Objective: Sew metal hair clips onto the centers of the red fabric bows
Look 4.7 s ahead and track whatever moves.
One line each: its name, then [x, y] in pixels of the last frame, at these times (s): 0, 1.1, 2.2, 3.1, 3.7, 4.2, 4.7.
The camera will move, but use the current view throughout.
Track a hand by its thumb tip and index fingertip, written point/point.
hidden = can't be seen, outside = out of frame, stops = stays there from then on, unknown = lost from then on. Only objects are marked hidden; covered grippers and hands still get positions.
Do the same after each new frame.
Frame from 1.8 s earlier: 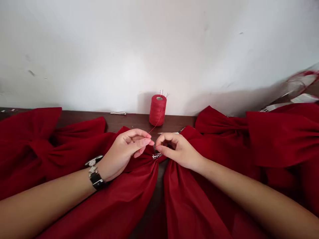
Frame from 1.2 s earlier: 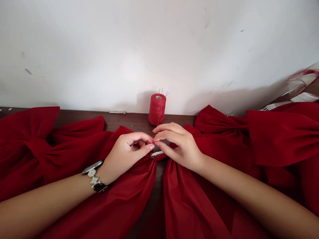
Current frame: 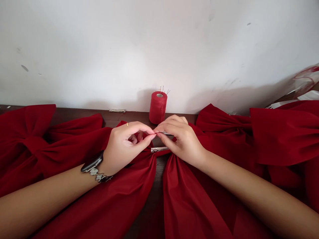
left hand: [153, 134]/[153, 136] [150, 139]/[154, 140] [156, 133]/[156, 136] [151, 136]/[151, 142] [155, 141]/[156, 142] [155, 141]/[155, 143] [157, 142]/[159, 145]
right hand: [158, 133]/[153, 136] [157, 131]/[156, 135] [157, 132]/[154, 134] [158, 135]/[157, 137] [158, 137]/[156, 139] stops

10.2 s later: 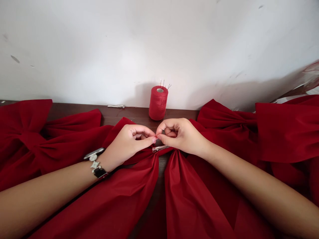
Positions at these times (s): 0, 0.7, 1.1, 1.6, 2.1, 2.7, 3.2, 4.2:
left hand: [158, 139]/[158, 141] [158, 139]/[157, 141] [158, 139]/[157, 143] [158, 138]/[157, 142] [158, 139]/[157, 142] [158, 139]/[157, 142] [158, 139]/[157, 142] [151, 136]/[153, 140]
right hand: [159, 138]/[160, 140] [159, 138]/[160, 139] [160, 138]/[160, 140] [159, 137]/[159, 139] [161, 141]/[161, 137] [162, 139]/[163, 140] [160, 140]/[162, 140] [164, 139]/[157, 132]

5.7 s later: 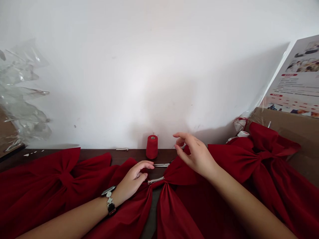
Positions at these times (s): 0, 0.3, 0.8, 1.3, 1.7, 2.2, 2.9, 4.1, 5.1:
sewing needle with red thread: [153, 166] [153, 167] [154, 167] [141, 167] [144, 167] [144, 168] [158, 167] [164, 188] [159, 175]
left hand: [146, 174]/[154, 170] [147, 173]/[154, 169] [147, 174]/[154, 170] [140, 167]/[140, 165] [139, 171]/[143, 166] [140, 173]/[145, 167] [152, 172]/[156, 170] [145, 163]/[147, 154] [148, 185]/[161, 170]
right hand: [178, 146]/[174, 140] [166, 156]/[164, 153] [159, 163]/[158, 164] [158, 170]/[150, 154] [168, 155]/[162, 147] [162, 140]/[162, 145] [159, 164]/[159, 171] [166, 191]/[170, 202] [156, 176]/[154, 181]

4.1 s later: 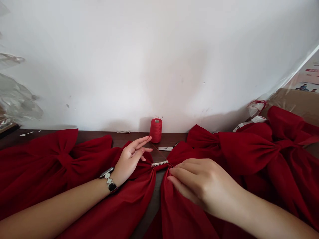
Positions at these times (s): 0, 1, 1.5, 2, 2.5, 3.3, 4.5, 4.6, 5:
red fabric bow with metal hair clip: [160, 167] [160, 167] [160, 167] [154, 173] [151, 173] [150, 172] [151, 174] stops
sewing needle with red thread: [169, 173] [162, 160] [231, 104] [173, 174] [168, 158] [170, 153] [167, 152] [167, 151] [164, 153]
left hand: [146, 146]/[149, 137] [150, 168]/[165, 154] [151, 171]/[162, 163] [154, 176]/[154, 186] [144, 167]/[155, 180] [155, 166]/[156, 167] [152, 157]/[155, 178] [152, 157]/[154, 179] [156, 164]/[158, 171]
right hand: [171, 177]/[175, 187] [159, 161]/[156, 165] [234, 101]/[236, 104] [178, 172]/[176, 180] [172, 158]/[170, 163] [174, 153]/[171, 157] [171, 152]/[168, 157] [170, 152]/[167, 157] [165, 151]/[166, 155]

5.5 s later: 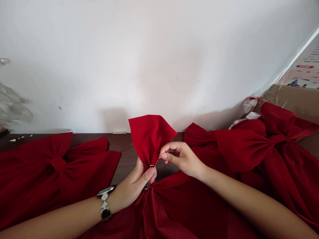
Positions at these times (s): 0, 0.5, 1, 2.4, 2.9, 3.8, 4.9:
red fabric bow with metal hair clip: [148, 176] [147, 173] [148, 174] [151, 175] [152, 174] [152, 181] [155, 179]
sewing needle with red thread: [158, 160] [156, 158] [155, 162] [160, 159] [159, 160] [156, 171] [162, 161]
left hand: [153, 164]/[155, 159] [149, 158]/[152, 157] [150, 160]/[152, 149] [155, 167]/[142, 152] [148, 156]/[144, 148] [144, 155]/[137, 156] [149, 157]/[152, 162]
right hand: [159, 156]/[161, 160] [158, 156]/[159, 158] [158, 160]/[157, 164] [163, 158]/[165, 158] [161, 159]/[163, 161] [160, 171]/[160, 175] [164, 158]/[169, 161]

